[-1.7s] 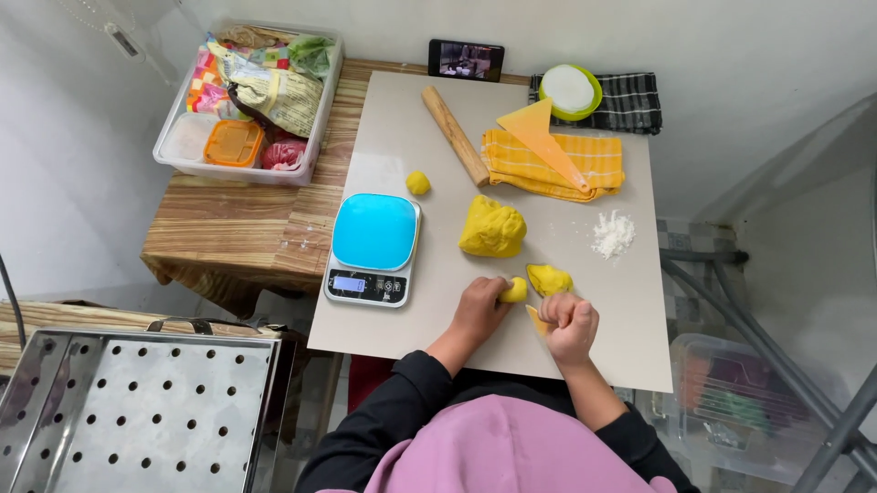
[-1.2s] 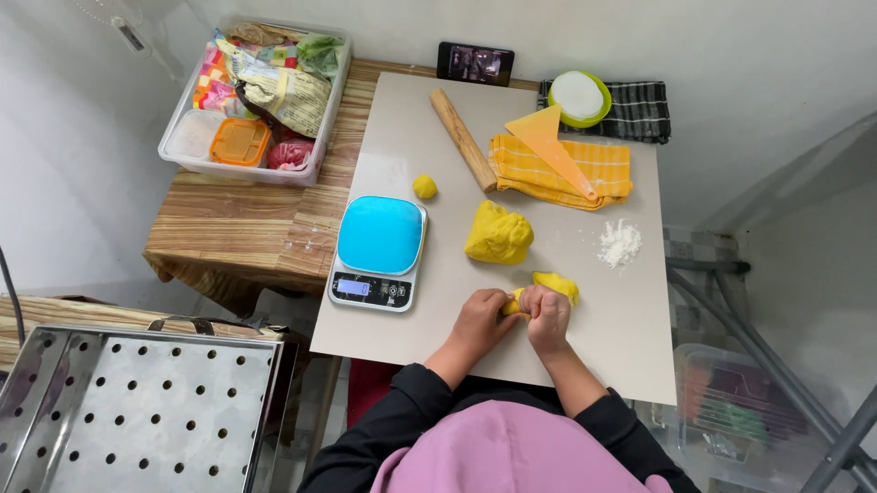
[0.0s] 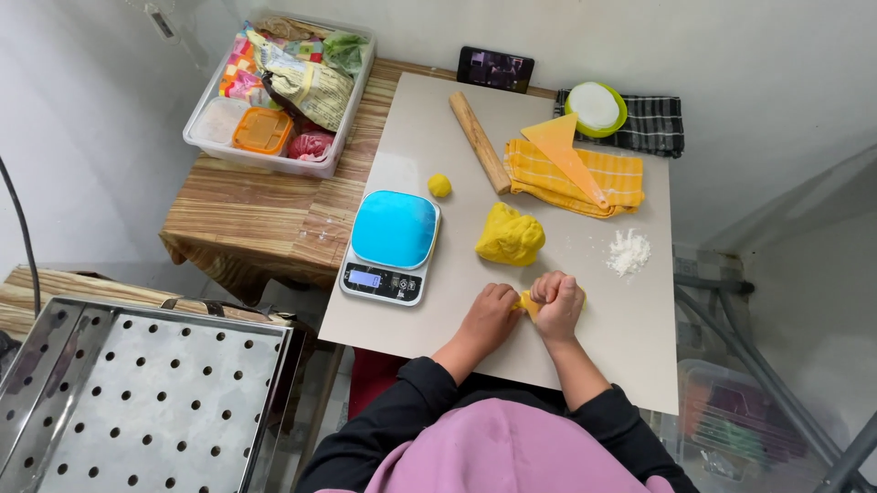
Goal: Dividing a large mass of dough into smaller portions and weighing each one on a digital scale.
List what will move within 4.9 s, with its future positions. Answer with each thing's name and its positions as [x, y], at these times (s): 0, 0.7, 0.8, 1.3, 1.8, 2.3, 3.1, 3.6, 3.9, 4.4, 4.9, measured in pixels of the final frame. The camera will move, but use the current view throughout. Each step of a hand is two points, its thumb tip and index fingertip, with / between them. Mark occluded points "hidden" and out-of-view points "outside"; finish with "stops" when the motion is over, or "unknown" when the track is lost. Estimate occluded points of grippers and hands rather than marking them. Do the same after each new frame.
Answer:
small orange plastic scraper: [530, 304] [527, 306] [532, 314] [536, 327] [540, 328] [656, 288] [671, 283] [546, 303] [544, 304] [592, 319] [588, 318]
flour-dusted yellow dough portion: hidden hidden hidden [400, 214] [472, 262] hidden hidden [485, 282] [497, 284] [489, 287] hidden
left hand: [520, 309]/[516, 302] [511, 298]/[518, 294] [519, 299]/[509, 311] [402, 217]/[398, 197] [486, 253]/[481, 253] [502, 288]/[503, 280] [503, 288]/[506, 279] [528, 284]/[524, 278] [489, 271]/[493, 293] [478, 266]/[482, 281] [505, 285]/[494, 285]
right hand: [573, 273]/[551, 300] [573, 272]/[552, 297] [579, 281]/[557, 307] [571, 302]/[553, 329] [564, 305]/[549, 329] [721, 289]/[702, 300] [718, 304]/[699, 301] [589, 300]/[572, 305] [600, 307]/[579, 308] [650, 324]/[628, 324] [644, 319]/[624, 321]

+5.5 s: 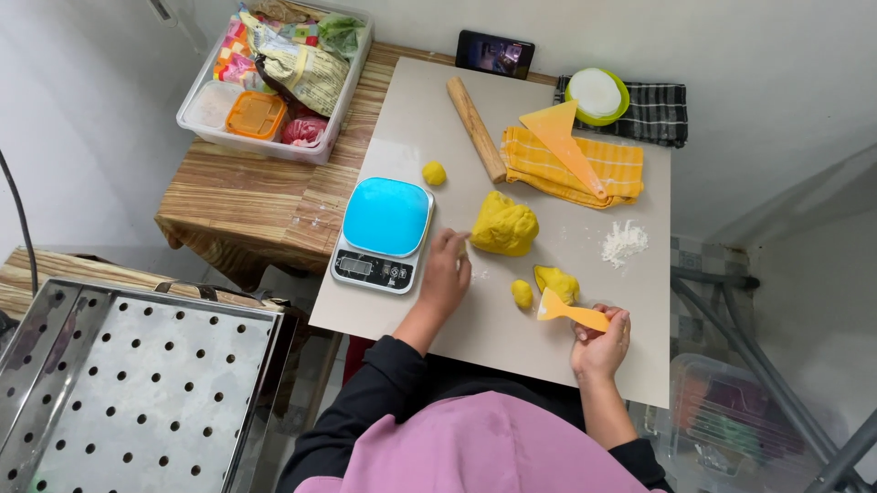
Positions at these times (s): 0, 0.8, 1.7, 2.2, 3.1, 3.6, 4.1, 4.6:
small orange plastic scraper: [573, 312] [568, 315] [566, 313] [552, 304] [518, 303] [526, 303] [531, 306] [525, 310]
small yellow dough piece: [522, 293] [522, 293] [522, 293] [513, 303] [498, 297] hidden hidden hidden
left hand: [463, 256]/[468, 236] [490, 280]/[487, 260] [487, 287]/[488, 266] [515, 310]/[517, 299] [498, 302]/[498, 295] [378, 210]/[375, 199] [391, 216]/[380, 197] [482, 295]/[487, 279]
right hand: [628, 312]/[609, 315] [624, 311]/[604, 314] [621, 312]/[602, 317] [572, 292]/[572, 296] [531, 283]/[521, 271] [538, 285]/[530, 276] [549, 290]/[542, 281] [541, 294]/[535, 286]

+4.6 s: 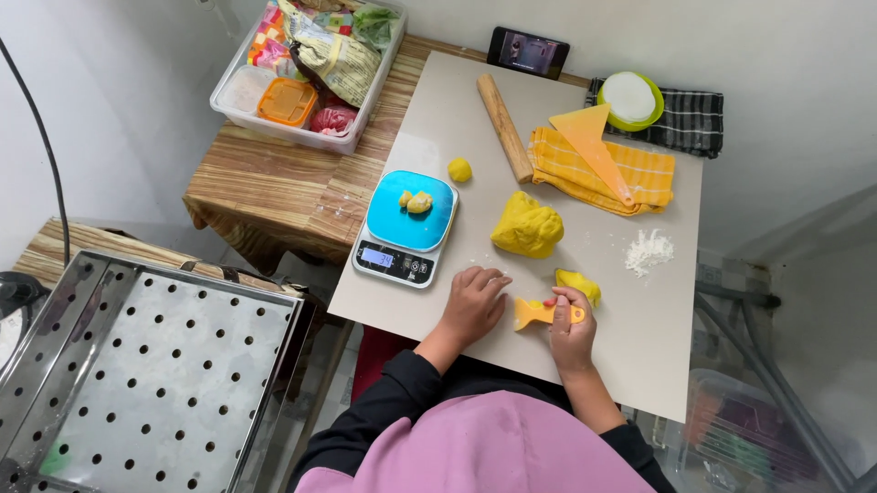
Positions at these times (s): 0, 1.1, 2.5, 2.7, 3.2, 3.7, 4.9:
small orange plastic scraper: [545, 314] [603, 305] [556, 316] [544, 313] [564, 315] [582, 323] [623, 331]
left hand: [502, 296]/[509, 280] [501, 296]/[503, 288] [529, 317]/[525, 317] [527, 317]/[523, 318] [526, 325]/[527, 309] [527, 317]/[526, 312] [470, 243]/[474, 221]
right hand: [564, 299]/[557, 290] [612, 322]/[612, 307] [568, 312]/[558, 309] [553, 302]/[547, 304] [575, 305]/[564, 305] [595, 321]/[583, 313] [654, 338]/[634, 328]

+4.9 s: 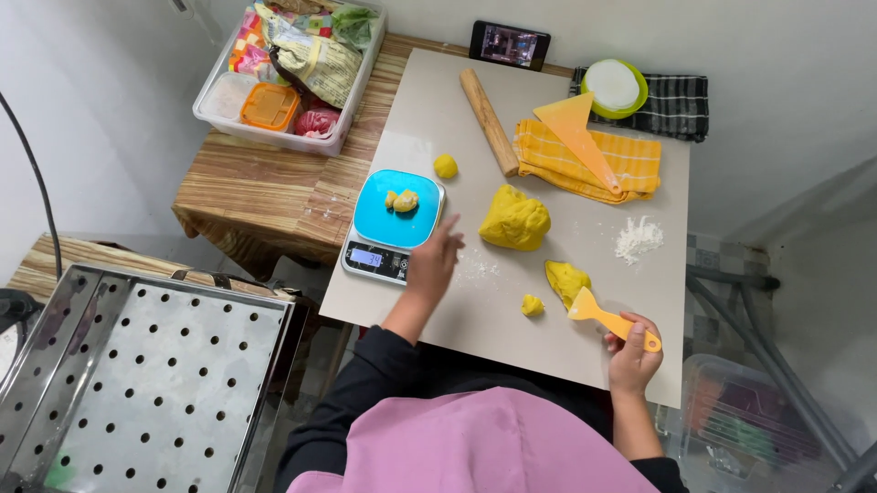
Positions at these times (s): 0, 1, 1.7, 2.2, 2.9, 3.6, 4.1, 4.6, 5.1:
flour-dusted yellow dough portion: [406, 201] [406, 201] [406, 201] [406, 201] [410, 203] [398, 183] [491, 185] stops
small yellow dough piece: [532, 305] [532, 305] [532, 305] [532, 305] [532, 305] [532, 305] [532, 305] [532, 305] [537, 287]
left hand: [455, 238]/[458, 216] [424, 206]/[415, 176] [473, 280]/[480, 262] [476, 282]/[484, 273] [431, 216]/[398, 183] [389, 173]/[394, 165] [489, 191]/[489, 172] [537, 309]/[527, 272] [543, 292]/[540, 287]

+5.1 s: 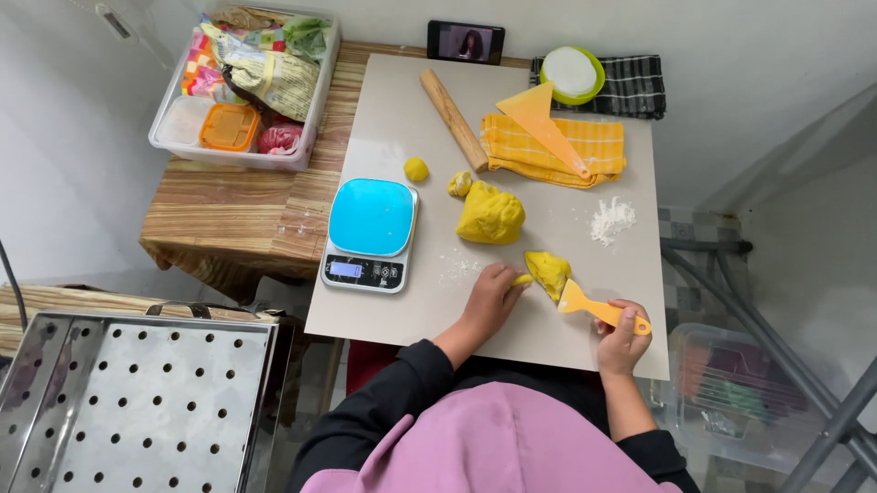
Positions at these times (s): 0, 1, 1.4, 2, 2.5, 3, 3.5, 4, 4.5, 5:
small orange plastic scraper: [602, 310] [544, 293] [539, 289] [639, 298] [608, 300] stops
medium yellow dough chunk: [548, 271] [535, 285] [531, 295] [543, 293] stops
yellow dough portion: hidden hidden hidden [523, 298] [510, 301] [476, 266] [419, 237] [368, 210] stops
left hand: [528, 284]/[525, 279] [522, 304]/[517, 295] [536, 319]/[521, 287] [523, 307]/[518, 290] [526, 300]/[511, 297] [481, 266]/[480, 263] [404, 224]/[378, 198] [544, 324]/[536, 281] [539, 316]/[533, 275] [528, 299]/[528, 291]
right hand: [634, 306]/[611, 304] [546, 284]/[545, 289] [540, 276]/[539, 283] [678, 300]/[661, 296] [638, 298]/[622, 295] [638, 299]/[620, 296] [636, 299]/[618, 296] stops

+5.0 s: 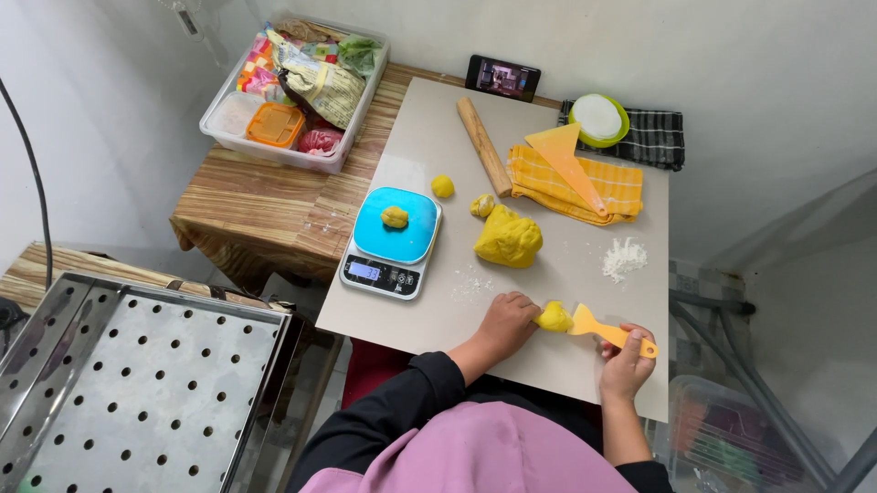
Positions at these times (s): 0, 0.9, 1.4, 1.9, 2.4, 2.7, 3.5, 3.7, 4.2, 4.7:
small orange plastic scraper: [611, 331] [611, 331] [621, 344] [557, 322] [542, 313] [545, 314] [548, 328] [546, 325] [545, 327] [530, 331]
medium yellow dough chunk: [554, 318] [554, 314] [554, 315] [547, 310] [535, 312] [538, 312] [550, 310] stops
left hand: [536, 322]/[537, 315] [550, 326]/[541, 308] [532, 319]/[537, 312] [525, 320]/[522, 317] [525, 322]/[521, 320] [523, 313]/[522, 307] [426, 237]/[425, 235] [388, 224]/[392, 210] [400, 229]/[390, 216] [478, 312]/[482, 306]
right hand: [639, 330]/[622, 327] [638, 329]/[622, 326] [654, 349]/[637, 346] [561, 314]/[555, 312] [546, 300]/[544, 307] [553, 300]/[548, 306] [562, 321]/[553, 319] [558, 320]/[549, 319] [556, 322]/[547, 320] [539, 333]/[533, 325]

